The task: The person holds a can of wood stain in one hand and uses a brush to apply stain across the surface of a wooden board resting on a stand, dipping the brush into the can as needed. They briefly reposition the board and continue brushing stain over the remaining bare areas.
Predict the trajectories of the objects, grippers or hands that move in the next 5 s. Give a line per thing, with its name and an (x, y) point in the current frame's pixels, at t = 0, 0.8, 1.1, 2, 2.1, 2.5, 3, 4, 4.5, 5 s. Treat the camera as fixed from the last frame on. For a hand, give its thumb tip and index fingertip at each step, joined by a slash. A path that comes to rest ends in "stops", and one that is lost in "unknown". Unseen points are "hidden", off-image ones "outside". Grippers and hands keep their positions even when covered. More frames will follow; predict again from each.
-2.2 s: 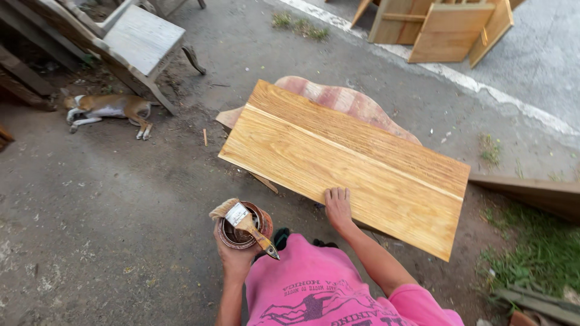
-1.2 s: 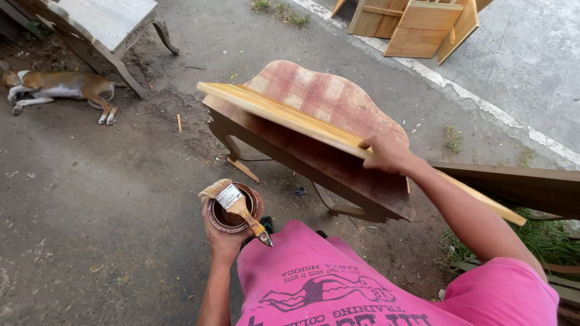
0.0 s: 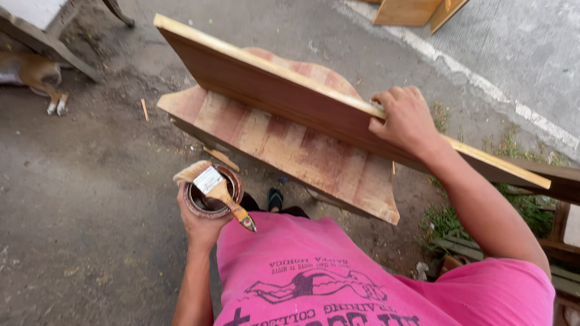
wide wooden board: (331, 110) (288, 119) (276, 140) (303, 117) (305, 122) (304, 121) (311, 126) (302, 133) stops
open can of wood stain: (212, 192) (187, 177) (191, 178) (183, 227) (185, 223) (195, 192) (240, 172) (240, 184) (241, 184) (280, 182)
paintbrush with yellow handle: (218, 191) (194, 175) (200, 179) (192, 224) (192, 221) (196, 195) (242, 177) (244, 188) (247, 188) (290, 186)
left hand: (236, 212)/(186, 181) (212, 196)/(161, 164) (220, 199)/(165, 166) (216, 236)/(148, 225) (219, 233)/(152, 219) (219, 216)/(170, 176) (256, 204)/(225, 155) (253, 212)/(226, 161) (251, 211)/(228, 163) (282, 204)/(270, 155)
right hand: (373, 120)/(376, 100) (372, 147)/(375, 135) (363, 158)/(366, 146) (324, 85)/(325, 81) (322, 80)/(327, 66) (380, 138)/(389, 130) (407, 204)/(404, 202) (363, 206)/(388, 203) (331, 214)/(332, 208) (290, 209)/(286, 200)

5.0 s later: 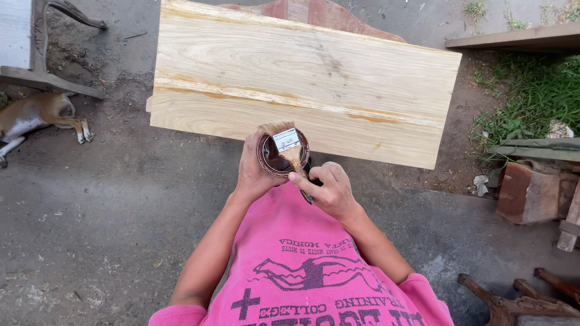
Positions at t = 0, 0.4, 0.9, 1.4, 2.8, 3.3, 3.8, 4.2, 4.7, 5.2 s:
open can of wood stain: (283, 152) (281, 149) (273, 144) (280, 151) (279, 145) (273, 134) (264, 137) stops
paintbrush with yellow handle: (292, 156) (333, 150) (295, 159) (285, 154) (313, 170) (333, 166) (352, 160) (388, 160) (363, 143) (356, 138)
left hand: (294, 174)/(262, 128) (290, 169)/(265, 126) (276, 166)/(263, 120) (277, 167)/(273, 127) (280, 164)/(270, 121) (277, 155)/(265, 110) (273, 157)/(256, 111) stops
right hand: (301, 179)/(290, 174) (343, 164)/(349, 153) (307, 164)/(308, 159) (286, 154)/(291, 148) (322, 171)/(323, 167) (341, 169)/(343, 164) (353, 158)/(358, 156) (389, 154)/(393, 153) (365, 139)/(368, 138) (361, 132)/(361, 135)

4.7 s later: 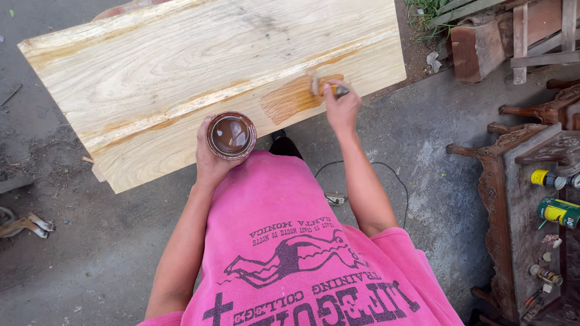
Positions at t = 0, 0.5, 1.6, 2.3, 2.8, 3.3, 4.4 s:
open can of wood stain: (231, 136) (231, 136) (243, 126) (265, 132) (269, 137) (276, 132) (258, 118)
paintbrush with yellow handle: (326, 88) (317, 86) (383, 65) (349, 78) (368, 72) (404, 55) (345, 111)
left hand: (250, 149)/(207, 117) (250, 150)/(207, 115) (269, 144)/(217, 112) (293, 146)/(240, 129) (297, 149)/(247, 132) (303, 148)/(255, 125) (283, 140)/(235, 107)
right hand: (326, 83)/(328, 80) (319, 79)/(320, 81) (388, 54)/(385, 58) (352, 75)/(352, 76) (376, 64)/(376, 66) (411, 48)/(409, 53) (347, 118)/(349, 114)

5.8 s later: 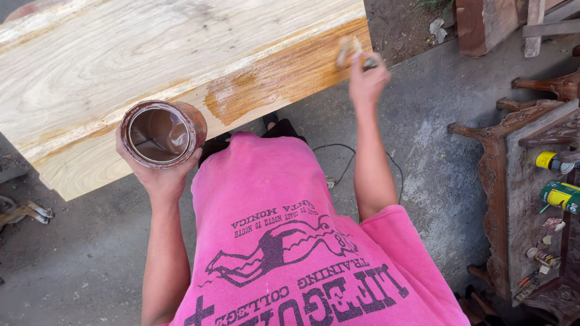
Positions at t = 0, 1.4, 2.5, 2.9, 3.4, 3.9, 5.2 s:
open can of wood stain: (161, 134) (139, 162) (120, 214) (100, 188) (86, 181) (106, 182) (104, 182)
paintbrush with yellow handle: (353, 57) (250, 130) (215, 130) (207, 150) (142, 181) (95, 189) (145, 181)
left hand: (200, 150)/(127, 127) (178, 175)/(108, 158) (159, 217)/(83, 213) (132, 199)/(64, 181) (115, 192)/(47, 170) (125, 193)/(65, 169) (126, 194)/(64, 168)
right hand: (354, 53)/(355, 55) (260, 135)/(263, 127) (215, 134)/(219, 124) (205, 148)/(211, 141) (147, 185)/(150, 175) (94, 190)/(96, 179) (149, 184)/(153, 174)

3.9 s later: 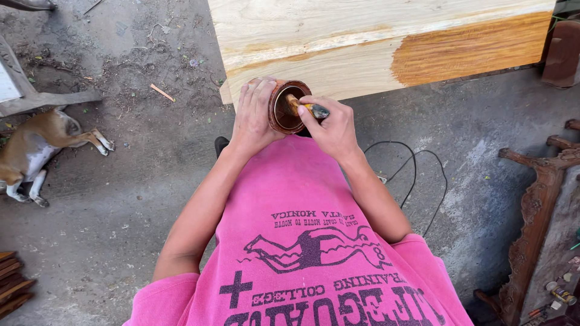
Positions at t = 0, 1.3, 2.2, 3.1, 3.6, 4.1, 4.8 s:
open can of wood stain: (290, 107) (285, 106) (265, 102) (268, 101) (265, 103) stops
paintbrush with yellow handle: (301, 107) (331, 114) (367, 94) (351, 73) (345, 73) (362, 78) (421, 82)
left hand: (291, 124)/(272, 81) (288, 126)/(269, 80) (277, 125)/(247, 77) (281, 121)/(248, 77) (277, 128)/(246, 80) stops
right hand: (301, 107)/(304, 97) (337, 117)/(340, 109) (370, 93)/(373, 90) (354, 68)/(355, 68) (348, 67)/(348, 71) (364, 74)/(364, 76) (426, 76)/(425, 75)

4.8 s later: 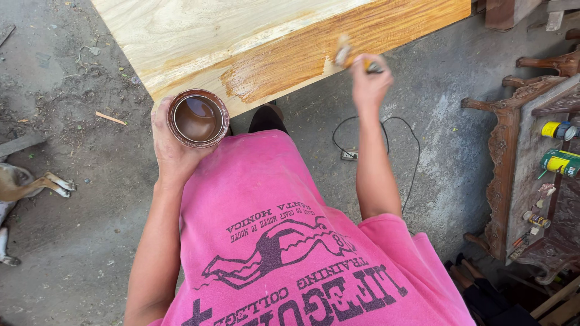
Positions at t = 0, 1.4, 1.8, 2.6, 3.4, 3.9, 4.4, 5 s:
open can of wood stain: (198, 119) (158, 119) (109, 133) (76, 149) (78, 152) (82, 151) (96, 143) (87, 144)
paintbrush with yellow handle: (355, 60) (314, 82) (316, 70) (208, 109) (209, 131) (224, 130) (270, 112) (273, 92)
left hand: (220, 135)/(170, 99) (197, 138)/(123, 112) (159, 150)/(65, 127) (126, 165)/(29, 144) (129, 165)/(32, 147) (132, 167)/(37, 147) (140, 161)/(51, 134) (136, 163)/(46, 134)
right hand: (358, 53)/(357, 52) (317, 88)/(319, 83) (317, 67)/(317, 67) (216, 104)/(218, 105) (212, 128)/(211, 118) (227, 134)/(227, 125) (272, 112)/(274, 109) (271, 99)/(278, 94)

